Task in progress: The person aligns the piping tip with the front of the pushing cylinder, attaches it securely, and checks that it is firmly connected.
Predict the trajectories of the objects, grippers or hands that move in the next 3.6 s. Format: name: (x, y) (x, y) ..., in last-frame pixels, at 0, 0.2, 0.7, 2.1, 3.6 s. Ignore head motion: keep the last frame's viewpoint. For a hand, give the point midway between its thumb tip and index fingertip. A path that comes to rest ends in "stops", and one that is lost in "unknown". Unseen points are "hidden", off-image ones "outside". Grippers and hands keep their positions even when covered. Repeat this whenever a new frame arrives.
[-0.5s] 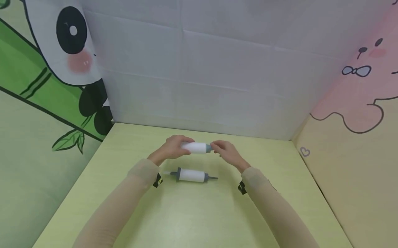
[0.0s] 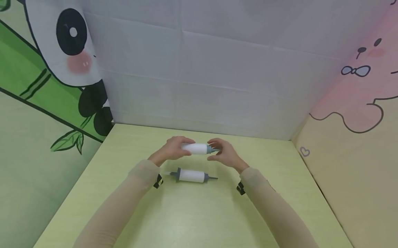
white piping syringe with grey tip: (197, 149) (197, 149) (196, 150) (198, 151) (196, 158)

